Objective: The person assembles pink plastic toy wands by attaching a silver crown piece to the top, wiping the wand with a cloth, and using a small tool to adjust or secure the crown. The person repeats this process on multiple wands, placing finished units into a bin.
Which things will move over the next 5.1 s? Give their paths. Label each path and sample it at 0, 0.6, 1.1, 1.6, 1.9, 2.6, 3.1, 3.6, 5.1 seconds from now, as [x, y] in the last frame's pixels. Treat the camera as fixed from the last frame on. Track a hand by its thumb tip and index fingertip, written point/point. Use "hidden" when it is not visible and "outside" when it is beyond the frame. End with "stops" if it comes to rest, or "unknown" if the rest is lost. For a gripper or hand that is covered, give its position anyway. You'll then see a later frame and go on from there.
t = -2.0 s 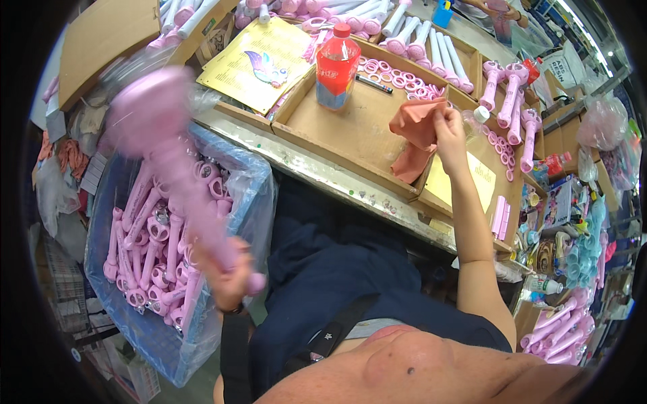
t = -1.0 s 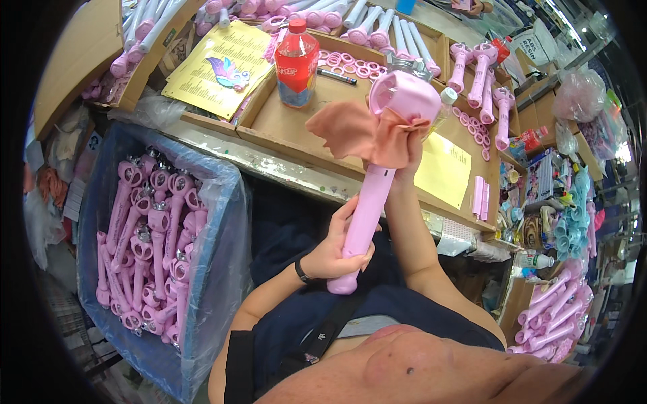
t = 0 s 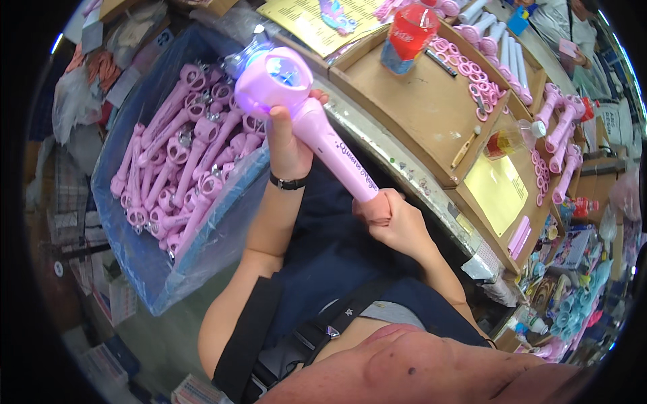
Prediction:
pink toy wand with silver crown: [317, 131] [332, 125] [333, 129] [309, 124] [355, 159] [360, 171] [371, 185] [365, 166] [328, 168]
salmon-colored cloth: [374, 209] [375, 231] [373, 232] [382, 208] [408, 144] [430, 137] [445, 120] [443, 172] [472, 130]
left hand: [278, 118]/[313, 87] [309, 107]/[334, 88] [325, 120]/[341, 101] [278, 89]/[325, 83] [378, 160]/[357, 112] [377, 177]/[351, 122] [384, 200]/[381, 145] [378, 168]/[369, 126] [294, 118]/[358, 161]
right hand: [373, 220]/[380, 194] [371, 238]/[362, 212] [365, 241]/[363, 206] [401, 193]/[384, 189] [380, 165]/[383, 131] [410, 131]/[405, 111] [435, 154]/[416, 107] [393, 177]/[432, 136] [494, 135]/[500, 115]

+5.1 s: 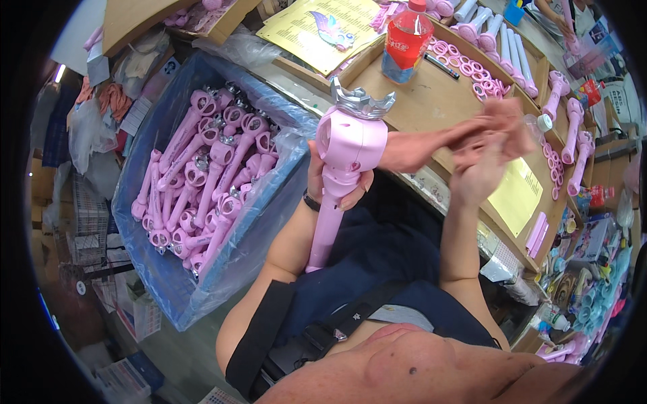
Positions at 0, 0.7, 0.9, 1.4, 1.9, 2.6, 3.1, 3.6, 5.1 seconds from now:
pink toy wand with silver crown: [338, 185] [343, 180] [345, 175] [341, 167] [333, 168] [377, 195] [381, 209] [360, 184] [346, 236]
salmon-colored cloth: [470, 136] [438, 125] [442, 129] stops
left hand: [301, 140]/[367, 175] [314, 167]/[361, 135] [326, 156]/[359, 136] [325, 131]/[342, 121] [300, 121]/[360, 130] [355, 153]/[404, 161] [371, 179]/[402, 189] [353, 203]/[348, 139] [290, 216]/[362, 231]
right hand: [498, 136]/[502, 114] [436, 134]/[444, 127] [436, 134]/[443, 129] [436, 134]/[443, 130] [443, 132]/[448, 125] [411, 189]/[456, 106] [413, 210]/[449, 121] [369, 205]/[400, 137] [492, 212]/[493, 210]

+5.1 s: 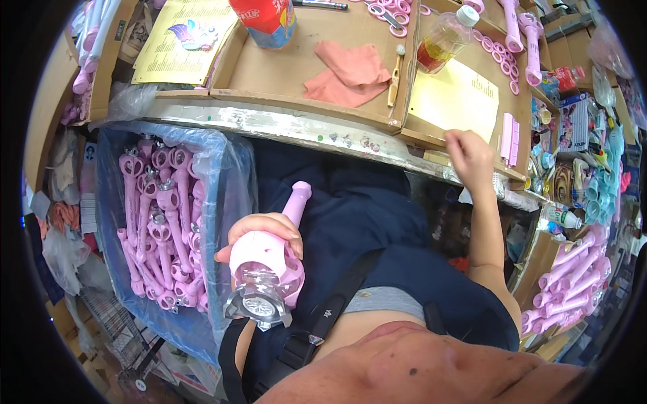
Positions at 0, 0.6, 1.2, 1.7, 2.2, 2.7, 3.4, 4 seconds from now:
pink toy wand with silver crown: [273, 252] [278, 235] [296, 240] [307, 242] [311, 233] [313, 231] [315, 247] [320, 247]
small metal tool with white band: hidden [443, 138] [354, 225] [365, 230] [363, 221] [362, 216] [367, 237] [366, 237]
left hand: [212, 262]/[289, 237] [225, 236]/[308, 211] [254, 256]/[333, 219] [270, 254]/[349, 218] [273, 237]/[352, 209] [274, 237]/[353, 212] [280, 263]/[352, 227] [287, 262]/[355, 228]
right hand: [443, 139]/[445, 136] [450, 138]/[447, 133] [358, 235]/[357, 218] [366, 234]/[365, 225] [362, 228]/[361, 219] [360, 223]/[360, 212] [367, 238]/[365, 226] [371, 241]/[371, 236]

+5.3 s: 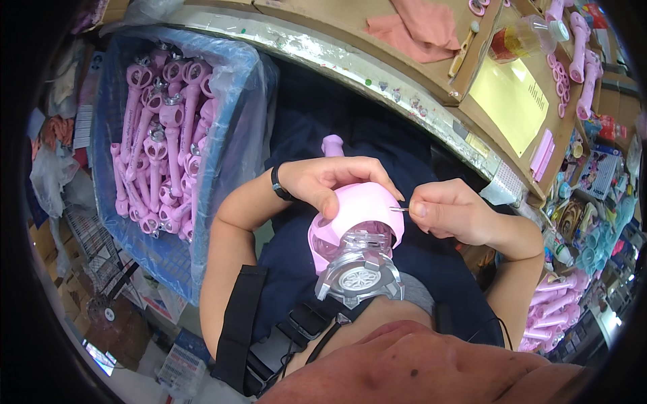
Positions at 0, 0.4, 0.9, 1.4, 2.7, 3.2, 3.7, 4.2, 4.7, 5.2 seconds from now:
pink toy wand with silver crown: [355, 206] [308, 153] [267, 136] [287, 93] [295, 79] [292, 78] [303, 82] [306, 94] [313, 98] [321, 99]
small metal tool with white band: [406, 209] [388, 137] [371, 150] [372, 153] [336, 62] [341, 58] [369, 64] [364, 85] [376, 89] [362, 86]
left hand: [323, 213]/[396, 192] [280, 91]/[365, 125] [224, 43]/[287, 34] [200, 116]/[271, 39] [223, 54]/[283, 8] [234, 63]/[282, 24] [298, 72]/[283, 26] [301, 96]/[280, 41] [309, 98]/[291, 45] [319, 92]/[298, 45]
right hand: [416, 206]/[427, 230] [403, 149]/[399, 162] [342, 188]/[367, 157] [347, 169]/[369, 146] [350, 72]/[361, 60] [355, 69]/[362, 57] [371, 71]/[368, 73] [368, 98]/[376, 90] stops

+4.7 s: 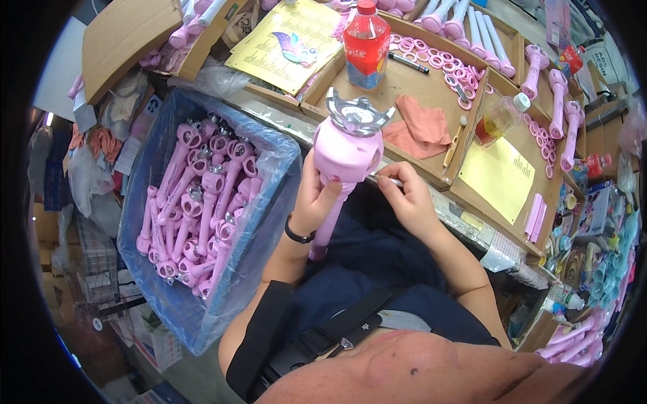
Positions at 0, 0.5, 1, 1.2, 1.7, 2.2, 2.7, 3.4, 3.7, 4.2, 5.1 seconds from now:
pink toy wand with silver crown: [341, 184] [346, 186] [344, 186] [346, 183] [338, 193] [338, 195] [338, 193] [314, 159] [339, 144] [335, 159] [350, 156]
small metal tool with white band: [385, 179] [375, 177] [377, 179] [377, 180] [376, 182] [371, 182] [382, 184] [373, 214] [384, 213] [383, 226] [393, 221]
left hand: [339, 182]/[327, 144] [346, 179]/[332, 144] [350, 185]/[333, 146] [351, 186]/[333, 147] [332, 165]/[344, 157] [327, 161]/[349, 161] [363, 186]/[346, 149] [277, 145]/[313, 113] [348, 154]/[347, 133] [297, 148]/[336, 119] [289, 138]/[279, 114]
right hand: [380, 180]/[383, 180] [380, 184]/[385, 181] [382, 178]/[382, 183] [376, 187]/[377, 189] [376, 191]/[379, 185] [377, 189]/[380, 182] [379, 187]/[383, 184] [342, 237]/[364, 213] [352, 225]/[376, 213] [353, 240]/[376, 226] [367, 237]/[386, 222]

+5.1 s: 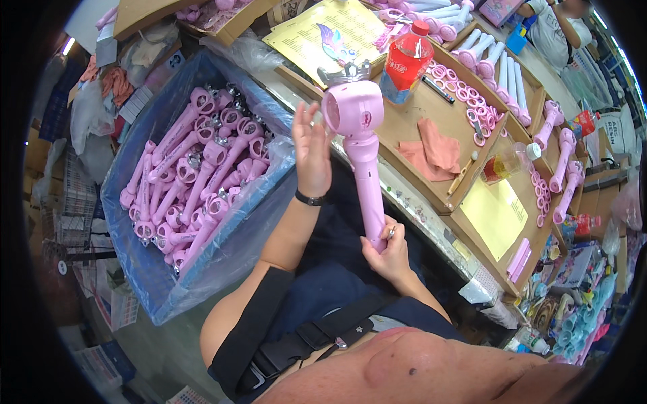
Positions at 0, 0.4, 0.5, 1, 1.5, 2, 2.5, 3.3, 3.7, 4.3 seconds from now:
pink toy wand with silver crown: [364, 162] [363, 169] [364, 169] [371, 173] [373, 180] [340, 167] [323, 167] [338, 164] [341, 174] [338, 178]
small metal tool with white band: [390, 233] [386, 237] [387, 239] [403, 224] [426, 194] [444, 168] [459, 145] [450, 162] stops
left hand: [317, 127]/[310, 102] [351, 132]/[328, 106] [349, 133]/[328, 105] [318, 131]/[314, 105] [337, 129]/[325, 101] [291, 123]/[344, 112] [278, 126]/[330, 112] [292, 129]/[336, 116] [310, 136]/[339, 134] [305, 141]/[331, 135]
right hand: [361, 243]/[384, 233] [365, 243]/[385, 232] [365, 244]/[385, 233] [401, 256]/[385, 240] [417, 247]/[386, 237] [396, 212]/[375, 218] [452, 143]/[458, 147] [389, 244]/[366, 241] [499, 220]/[503, 211] [507, 206]/[515, 196]

